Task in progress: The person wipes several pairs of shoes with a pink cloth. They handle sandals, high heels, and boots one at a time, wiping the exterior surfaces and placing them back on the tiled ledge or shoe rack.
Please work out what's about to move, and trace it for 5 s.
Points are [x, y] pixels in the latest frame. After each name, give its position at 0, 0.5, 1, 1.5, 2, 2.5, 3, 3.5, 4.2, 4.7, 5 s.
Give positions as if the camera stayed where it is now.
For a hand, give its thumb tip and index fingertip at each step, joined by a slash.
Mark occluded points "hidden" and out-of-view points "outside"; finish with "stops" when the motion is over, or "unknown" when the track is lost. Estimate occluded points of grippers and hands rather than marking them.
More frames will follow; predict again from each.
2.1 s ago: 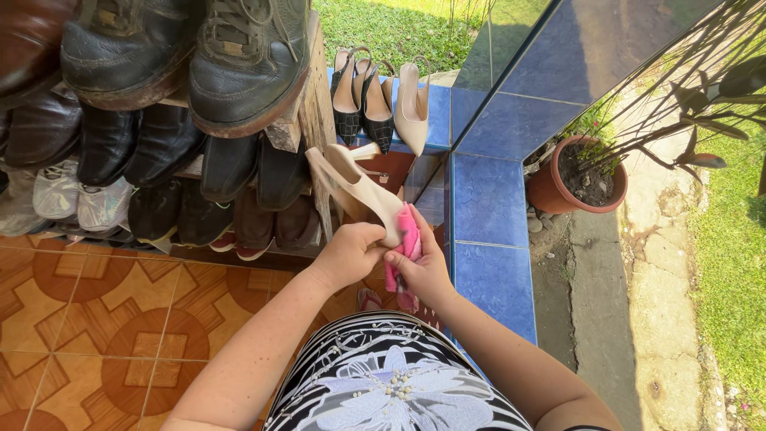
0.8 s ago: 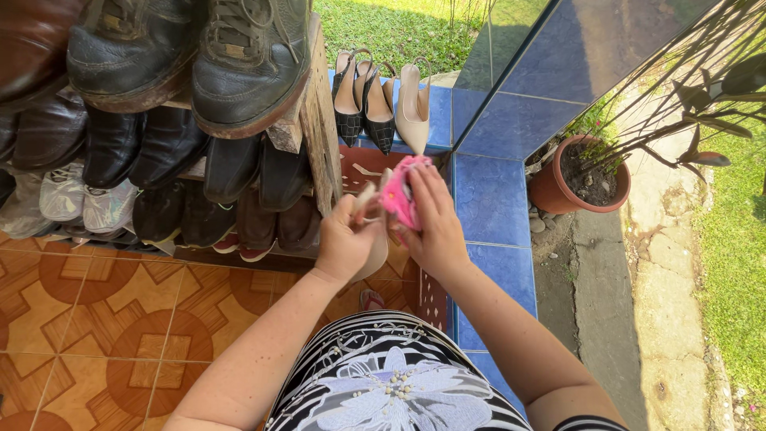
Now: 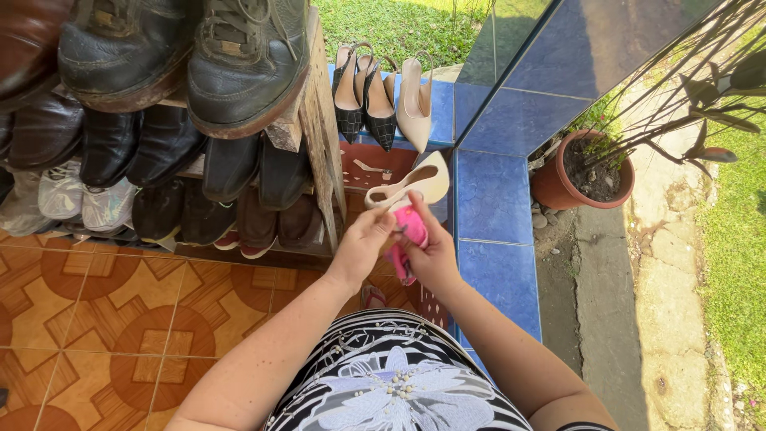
pink cloth: [408, 233] [450, 207] [448, 204] [402, 220] [402, 233] [402, 243] [457, 243] [433, 187] [408, 176] [412, 194] [416, 209]
plain beige slingback high heel: [410, 187] [398, 193] [408, 215] [425, 192] [424, 204] [416, 184] [425, 173] [459, 84] [442, 85] [447, 98] [447, 98]
left hand: [387, 216]/[385, 206] [354, 204]/[365, 203] [372, 224]/[385, 216] [397, 237]/[383, 204] [414, 263]/[408, 221] [404, 246]/[396, 205] [395, 200]/[398, 190] [406, 119]/[392, 113] [390, 135]/[397, 152] [392, 140]/[400, 150] [426, 196]/[411, 191]
right hand: [399, 241]/[410, 198] [434, 217]/[460, 180] [451, 178]/[448, 161] [407, 233]/[404, 223] [408, 224]/[403, 208] [405, 223]/[395, 215] [453, 214]/[444, 210] [453, 164]/[445, 162] [429, 156]/[415, 157] [427, 172]/[417, 177] [427, 196]/[412, 193]

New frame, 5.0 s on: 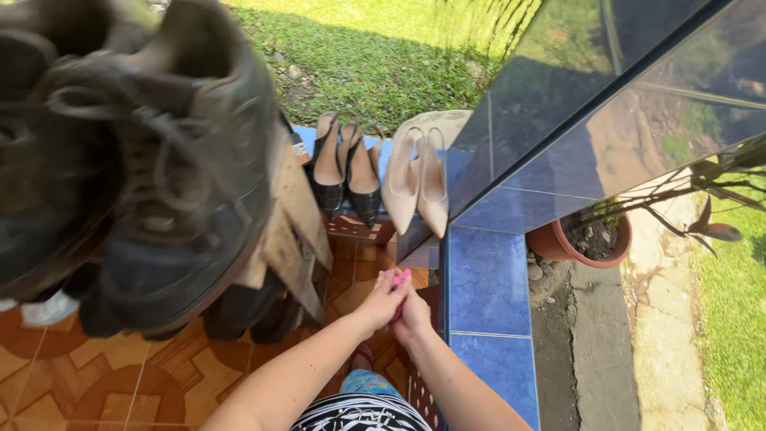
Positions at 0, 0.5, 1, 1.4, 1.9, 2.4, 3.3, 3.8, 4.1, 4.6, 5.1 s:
pink cloth: [397, 291] [291, 336] [270, 204] [190, 214] [181, 247] [107, 227] [37, 202] outside outside outside outside
left hand: [407, 280]/[392, 267] [284, 362]/[284, 327] [184, 393]/[173, 358] [139, 335]/[132, 297] [145, 312]/[150, 265] [100, 303]/[98, 252] [54, 293]/[21, 240] outside outside outside outside
right hand: [409, 277]/[393, 271] [290, 348]/[289, 324] [278, 225]/[256, 205] [218, 238]/[188, 204] [187, 274]/[154, 259] [126, 249]/[102, 217] [46, 230]/[19, 203] [21, 295]/outside outside outside outside

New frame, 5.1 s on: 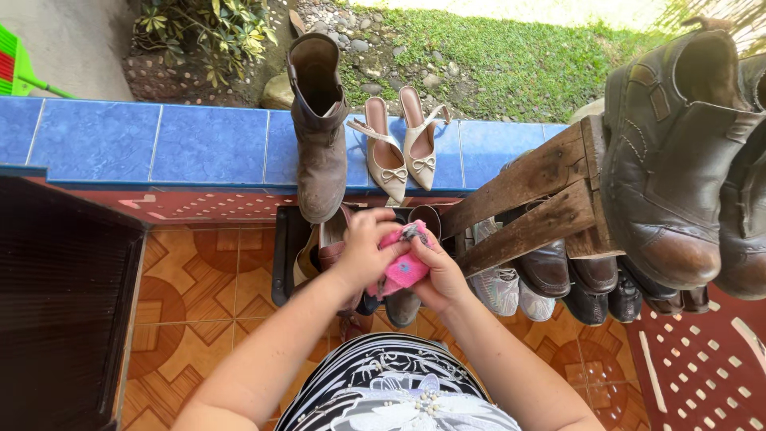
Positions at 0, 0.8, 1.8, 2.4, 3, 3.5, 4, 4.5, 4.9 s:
pink cloth: [403, 259] [421, 264] [367, 156] [345, 172] [300, 162] [280, 161] [243, 162] [291, 150] [357, 164]
tall brown leather boot: [320, 129] [297, 134] [301, 176] [306, 180] [303, 157] [293, 153] [301, 157] [266, 178] [270, 113]
left hand: [409, 247]/[401, 226] [283, 116]/[271, 119] [276, 217]/[299, 220] [301, 222]/[303, 242] [268, 187]/[309, 189] [237, 177]/[296, 184] [202, 186]/[266, 176] [185, 188]/[240, 178] [236, 87]/[260, 87]
right hand: [417, 239]/[408, 226] [432, 255]/[430, 239] [352, 167]/[360, 143] [358, 192]/[346, 182] [303, 189]/[286, 173] [294, 192]/[271, 176] [273, 186]/[241, 177] [308, 164]/[294, 159] [367, 172]/[364, 153]

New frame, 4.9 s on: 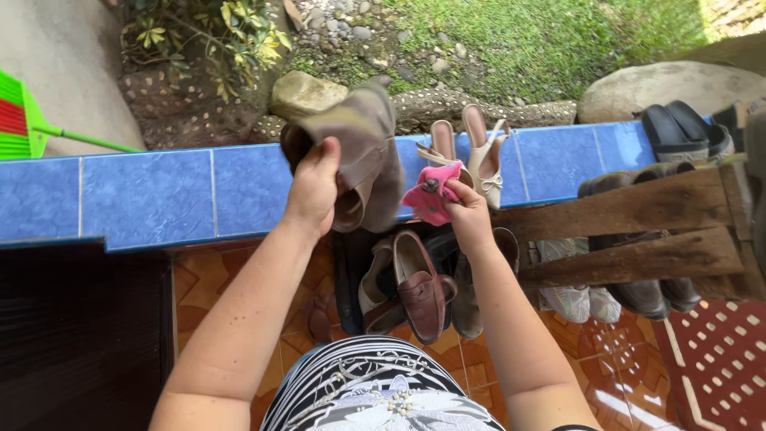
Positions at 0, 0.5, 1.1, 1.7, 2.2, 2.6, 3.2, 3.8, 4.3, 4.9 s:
pink cloth: [433, 194] [412, 166] [408, 234] [410, 237] [404, 227] [375, 222] [348, 207] stops
tall brown leather boot: [356, 156] [360, 186] [364, 223] [365, 227] [361, 215] [346, 196] [325, 199] [325, 199] [338, 178] [337, 174]
left hand: [329, 136]/[347, 129] [376, 221]/[387, 199] [355, 272]/[368, 249] [331, 234]/[318, 210] [328, 185]/[316, 167] [325, 180]/[323, 163] [297, 182]/[298, 168] [310, 193]/[299, 185] [321, 146]/[323, 127] [321, 126]/[326, 135]
right hand: [444, 202]/[440, 182] [409, 196]/[402, 172] [396, 271]/[403, 232] [386, 272]/[404, 230] [375, 254]/[400, 219] [367, 239]/[376, 211] [355, 217]/[341, 198] [356, 217]/[342, 196] [349, 201]/[350, 177] [347, 208]/[346, 186]

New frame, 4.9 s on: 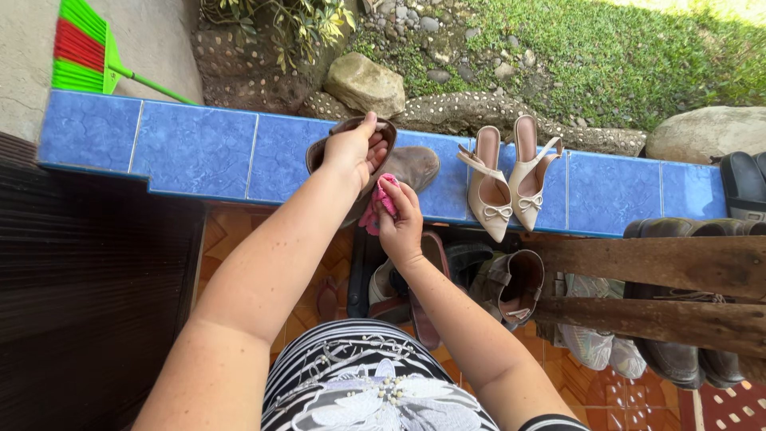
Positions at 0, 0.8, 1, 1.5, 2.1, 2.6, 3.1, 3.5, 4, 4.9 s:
pink cloth: [382, 201] [394, 194] [411, 174] [401, 202] [405, 201] [419, 169] [429, 167] [437, 167] [400, 218] [442, 158]
tall brown leather boot: [377, 168] [375, 170] [370, 175] [377, 181] [380, 185] [376, 184] [380, 184] stops
left hand: [372, 117]/[375, 127] [373, 152]/[375, 143] [379, 162]/[381, 152] [377, 170]/[382, 163] [373, 174]/[387, 169] [373, 176]/[387, 170] [383, 179]/[395, 165] [386, 177]/[396, 161] [380, 176]/[393, 157] [382, 171]/[395, 158]
right hand: [380, 205]/[383, 182] [404, 206]/[396, 179] [413, 191]/[420, 160] [402, 208]/[399, 185] [402, 211]/[402, 178] [419, 195]/[402, 181] [398, 182]/[393, 163] [433, 194]/[426, 165] [401, 229]/[408, 194] [443, 178]/[443, 153]

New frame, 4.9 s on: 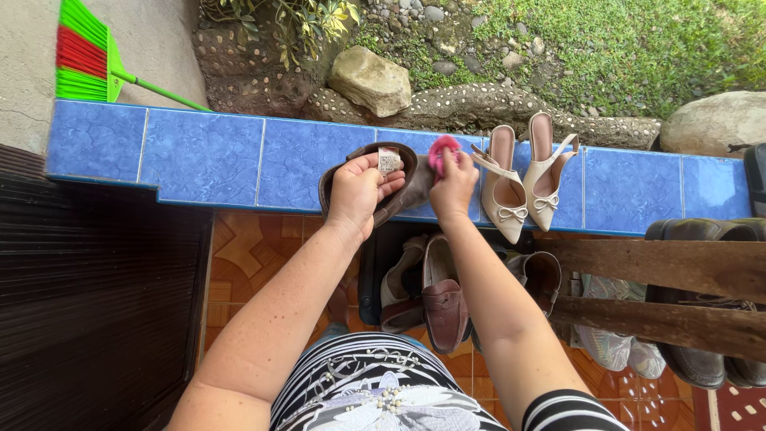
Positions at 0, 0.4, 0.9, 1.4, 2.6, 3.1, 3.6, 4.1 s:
pink cloth: [443, 153] [421, 180] [423, 196] [422, 210] [436, 236] [388, 306] [489, 199] [479, 180]
tall brown leather boot: [383, 183] [382, 187] [380, 190] [381, 193] [368, 211] [375, 210] [384, 209] [382, 209]
left hand: [382, 171]/[394, 157] [378, 176]/[394, 161] [383, 170]/[391, 169] [383, 175]/[393, 172] [350, 172]/[330, 178] [337, 193]/[321, 188] [347, 184]/[329, 174] [377, 211]/[356, 208]
right hand: [444, 174]/[444, 148] [412, 205]/[402, 186] [426, 213]/[424, 189] [410, 231]/[412, 195] [418, 224]/[417, 204] [372, 302]/[359, 290] [477, 190]/[477, 181] [444, 164]/[457, 173]

